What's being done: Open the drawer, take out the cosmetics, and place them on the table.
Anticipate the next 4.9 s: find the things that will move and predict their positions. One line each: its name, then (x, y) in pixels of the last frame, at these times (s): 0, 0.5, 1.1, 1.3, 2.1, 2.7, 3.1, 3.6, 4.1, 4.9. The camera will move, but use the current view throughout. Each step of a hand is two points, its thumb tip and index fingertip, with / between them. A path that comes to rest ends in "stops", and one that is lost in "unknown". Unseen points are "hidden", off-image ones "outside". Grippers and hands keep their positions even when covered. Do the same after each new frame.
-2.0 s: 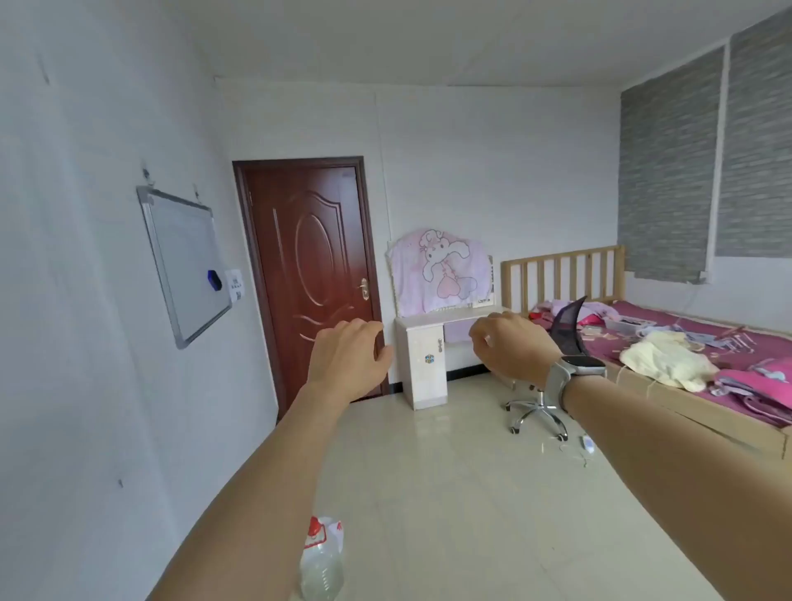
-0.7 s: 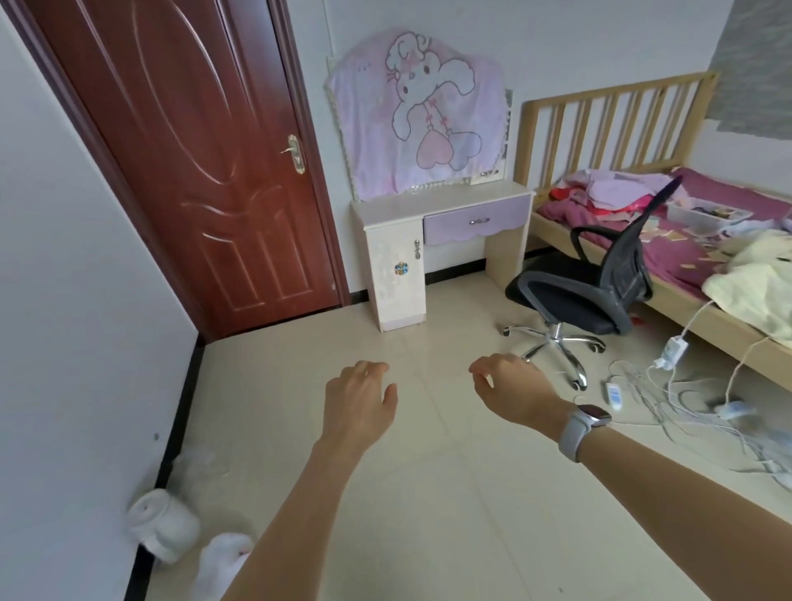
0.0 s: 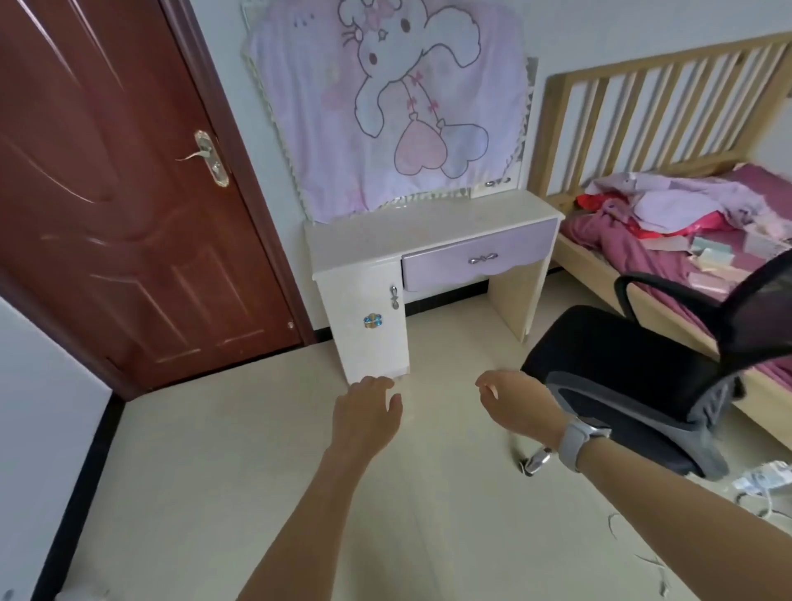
wooden drawer with lilac front: (481, 258) (481, 258) (481, 258) (481, 258) (490, 259) (494, 270) stops
beige foundation bottle with black cap: hidden hidden hidden hidden (460, 194) (460, 194) (460, 194) (460, 194) (467, 231) (442, 202)
white oval bottle: hidden hidden hidden hidden (469, 192) (469, 192) (469, 192) (473, 227) (478, 231) (454, 201)
left hand: (393, 391)/(390, 377) (389, 267)/(386, 263) (447, 244)/(441, 237) (446, 245)/(441, 239) (459, 257)/(459, 258) (466, 282)/(466, 274) (465, 284)/(465, 278) (469, 274)/(463, 278) (456, 283)/(454, 278) (447, 237)/(441, 236)
right hand: (484, 381)/(474, 378) (448, 272)/(444, 274) (482, 252)/(479, 250) (480, 259)/(476, 257) (489, 266)/(488, 276) (508, 289)/(499, 284) (501, 268)/(495, 267) (474, 272)/(469, 270) (483, 271)/(481, 269) (455, 218)/(453, 220)

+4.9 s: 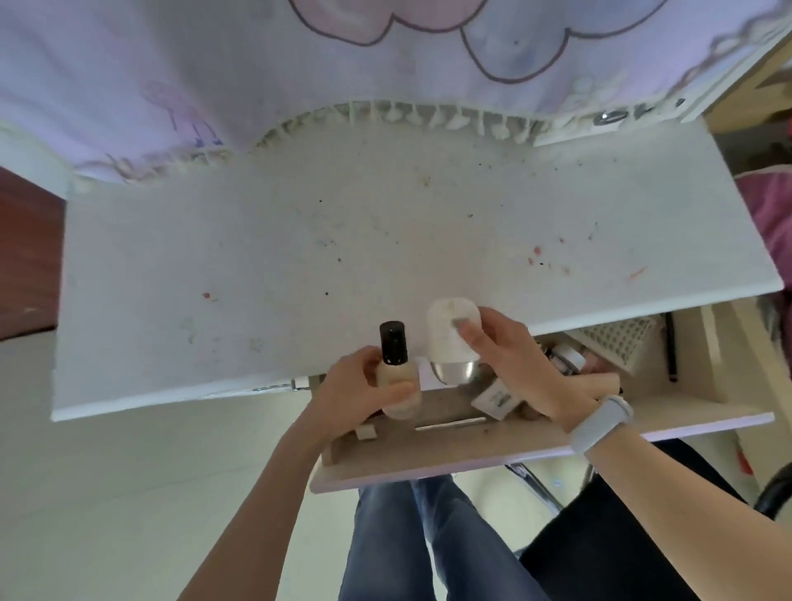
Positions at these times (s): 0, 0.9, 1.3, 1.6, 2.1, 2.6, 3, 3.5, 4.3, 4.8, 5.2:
beige foundation bottle with black cap: (397, 374) (228, 178) stops
white oval bottle: (453, 337) (262, 164) (270, 171) stops
white square compact with barcode: (497, 398) (497, 398) (497, 398) (494, 398) (488, 399) (489, 407) (482, 408) stops
red pencil and black makeup brush: (383, 409) (383, 409) (383, 409) (383, 409) (383, 409) (406, 409) (405, 408) (408, 420) (410, 429) (410, 434) (410, 442)
left hand: (413, 385)/(401, 363) (231, 173)/(203, 166) (257, 228)/(239, 214) (370, 384)/(365, 377) (393, 413)/(392, 392) (385, 404)/(390, 390) (382, 409)/(388, 397) (390, 405)/(395, 392) (393, 421)/(395, 422) (391, 427)/(396, 420) (402, 433)/(401, 435)
right hand: (455, 319)/(449, 308) (268, 169)/(295, 164) (329, 224)/(324, 209) (456, 378)/(442, 370) (502, 396)/(502, 371) (497, 404)/(491, 389) (490, 404)/(485, 390) stops

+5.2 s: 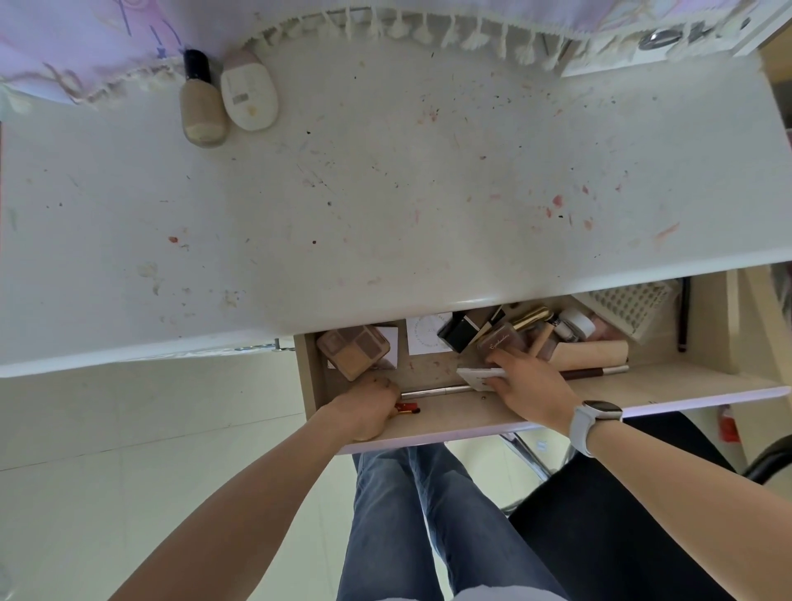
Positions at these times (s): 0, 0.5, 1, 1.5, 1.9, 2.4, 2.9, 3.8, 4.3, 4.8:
white square compact with barcode: (480, 378) (471, 373) (422, 191) (401, 109) (397, 100) stops
red pencil and black makeup brush: (403, 409) (407, 379) (339, 180) (353, 115) (346, 94) (346, 94) (346, 94) (352, 105) (355, 112) (355, 112)
small clear square case: hidden hidden (332, 224) (335, 152) (318, 98) (320, 74) (323, 80) (330, 90) (319, 108) (322, 119)
left hand: (395, 399)/(394, 401) (397, 382)/(397, 382) (342, 148)/(351, 165) (346, 73)/(343, 87) (322, 161)/(327, 117) (332, 132)/(335, 84) (347, 142)/(332, 46) (346, 137)/(327, 83) (341, 156)/(336, 110) (371, 330)/(382, 320)
right hand: (488, 373)/(483, 357) (472, 365)/(466, 349) (422, 178)/(427, 174) (412, 94)/(420, 68) (395, 197)/(373, 157) (392, 184)/(371, 137) (396, 187)/(379, 148) (393, 184)/(379, 158) (405, 196)/(387, 167) (429, 375)/(412, 367)

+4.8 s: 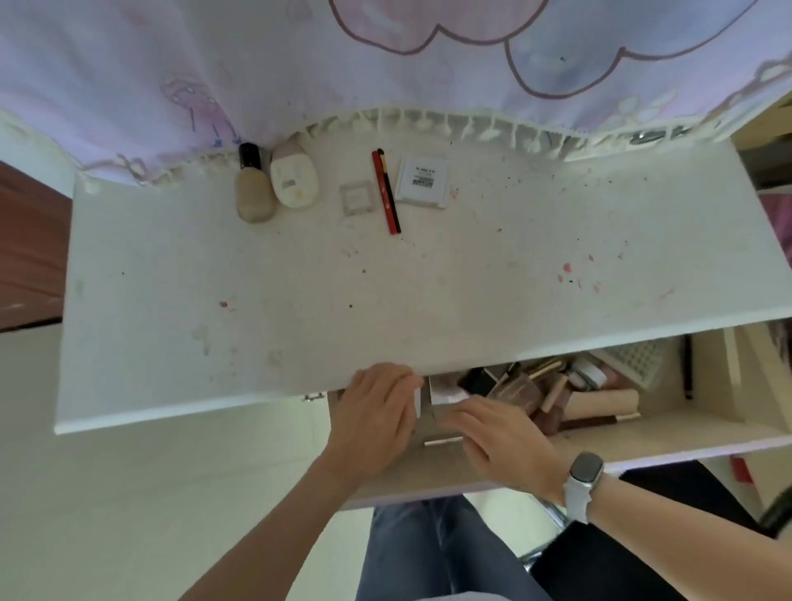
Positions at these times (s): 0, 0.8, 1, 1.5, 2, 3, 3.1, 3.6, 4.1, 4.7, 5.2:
dark rectangular case with label: hidden hidden hidden hidden (431, 419) (475, 225) (480, 206) (480, 203) (466, 180) stops
silver square compact: (447, 389) (447, 383) (455, 380) (459, 378) (481, 331) (529, 228) (529, 218) (527, 197) (513, 171) (518, 176) (518, 176)
peach-brown eyeshadow palette: (384, 407) (384, 407) (384, 407) (384, 407) (384, 407) (384, 407) (384, 407) (384, 407) (384, 407) (384, 407) (403, 420)
brown rectangular bottle with black cap: (478, 382) (478, 382) (478, 382) (478, 382) (478, 382) (478, 382) (478, 382) (478, 382) (478, 382) (478, 382) (519, 375)
left hand: (408, 390)/(416, 380) (407, 416)/(414, 385) (414, 437)/(415, 412) (414, 426)/(417, 414) (416, 437)/(432, 409) (465, 212)/(448, 169) (468, 195)/(453, 157) (485, 230)/(478, 179) (473, 208)/(454, 160) (447, 434)/(452, 427) (407, 426)/(388, 398)
right hand: (460, 430)/(442, 422) (453, 386)/(437, 374) (456, 397)/(450, 397) (462, 393)/(452, 393) (478, 407)/(472, 407) (560, 204)/(553, 191) (562, 193)/(557, 180) (522, 214)/(531, 178) (502, 211)/(502, 169) (526, 428)/(512, 412) (516, 394)/(524, 355)

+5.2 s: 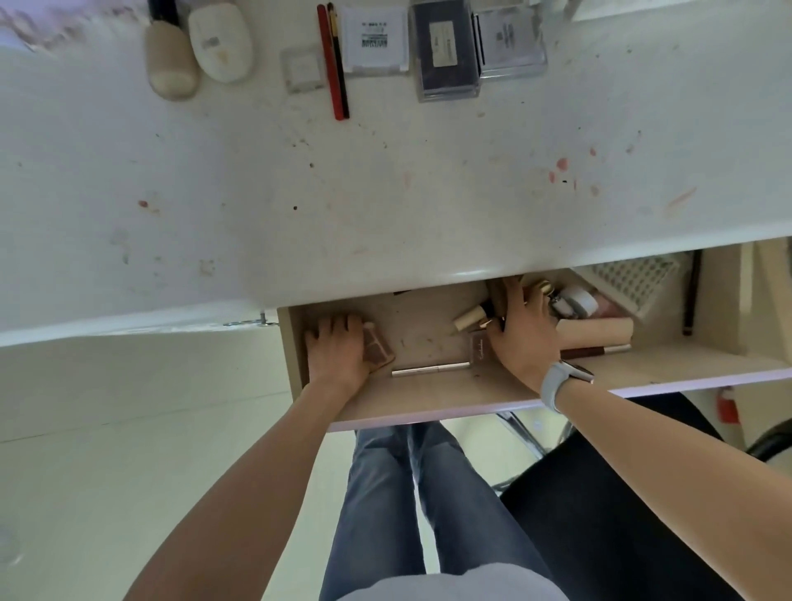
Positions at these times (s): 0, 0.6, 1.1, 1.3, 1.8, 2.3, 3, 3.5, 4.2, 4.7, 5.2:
peach-brown eyeshadow palette: (368, 347) (308, 282) (208, 155) (202, 146) stops
brown rectangular bottle with black cap: (497, 300) (415, 282) (261, 128) (248, 118) (258, 133) stops
thin silver cosmetic pencil: (431, 368) (431, 368) (431, 368) (431, 368) (431, 368) (451, 366) (460, 314) (455, 316) (314, 149) (322, 113) (287, 116)
small beige concealer with black cap: (473, 317) (473, 317) (473, 317) (473, 317) (473, 317) (473, 317) (471, 320) (459, 329) (337, 165) (342, 127) (306, 135)
slim peach lip stick: (535, 314) (535, 314) (535, 314) (535, 314) (535, 314) (535, 314) (527, 311) (522, 311) (380, 157) (376, 128) (337, 147)
pink lip gloss tube: (541, 335) (541, 335) hidden hidden hidden hidden hidden hidden (404, 179) (400, 144) (372, 163)
left hand: (374, 354)/(354, 324) (288, 261)/(281, 236) (172, 139)/(131, 115) (192, 154)/(161, 117) (225, 188)/(208, 152) (433, 368)/(437, 358) (460, 330)/(448, 310) (458, 342)/(448, 337) (346, 168)/(325, 161) (342, 178)/(334, 112) (338, 204)/(334, 137)
right hand: (494, 322)/(506, 279) (434, 292)/(419, 272) (269, 162)/(259, 106) (241, 149)/(241, 94) (327, 182)/(306, 156) (548, 337)/(537, 319) (514, 326)/(525, 301) (518, 334)/(500, 322) (387, 187)/(392, 195) (380, 146)/(383, 129) (344, 154)/(348, 148)

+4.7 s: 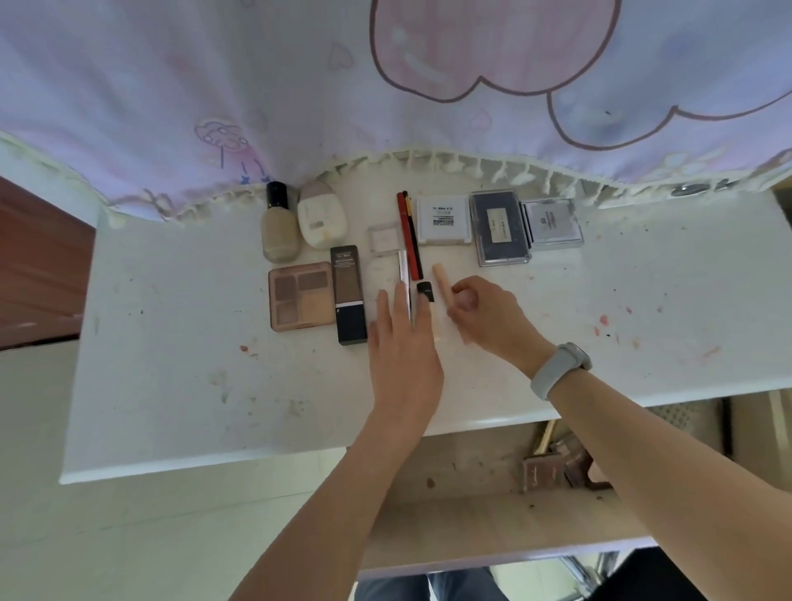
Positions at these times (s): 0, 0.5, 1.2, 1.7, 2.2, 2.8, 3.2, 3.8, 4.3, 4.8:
thin silver cosmetic pencil: (405, 280) (375, 281) (369, 289) (368, 278) (368, 300) stops
small beige concealer with black cap: (424, 295) (393, 299) (386, 299) (382, 286) (381, 297) stops
slim peach lip stick: (443, 285) (414, 304) (400, 304) (396, 292) (392, 299) stops
pink lip gloss tube: (464, 299) (444, 317) (434, 310) (411, 303) (406, 291) stops
small clear eyeshadow palette: (543, 472) (543, 472) (543, 472) (543, 472) (543, 472) (556, 472) (557, 475) (469, 342) (453, 316) (454, 304)
peach cosmetic tube: (644, 462) (644, 462) (644, 462) (644, 462) (644, 462) (621, 466) (624, 474) (528, 347) (496, 319) (495, 308)
left hand: (421, 333)/(417, 283) (416, 354)/(416, 301) (406, 374)/(397, 331) (395, 346)/(387, 309) (465, 425)/(466, 403) (549, 466)/(537, 445) (554, 472)/(556, 468) (460, 333)/(442, 304) (449, 336)/(449, 312) (449, 338)/(449, 306)
right hand: (450, 303)/(450, 286) (424, 315)/(424, 305) (418, 298)/(425, 258) (433, 311)/(418, 289) (510, 390)/(488, 375) (627, 475)/(616, 441) (626, 471)/(615, 457) (539, 320)/(532, 327) (509, 340)/(505, 306) (510, 355)/(502, 315)

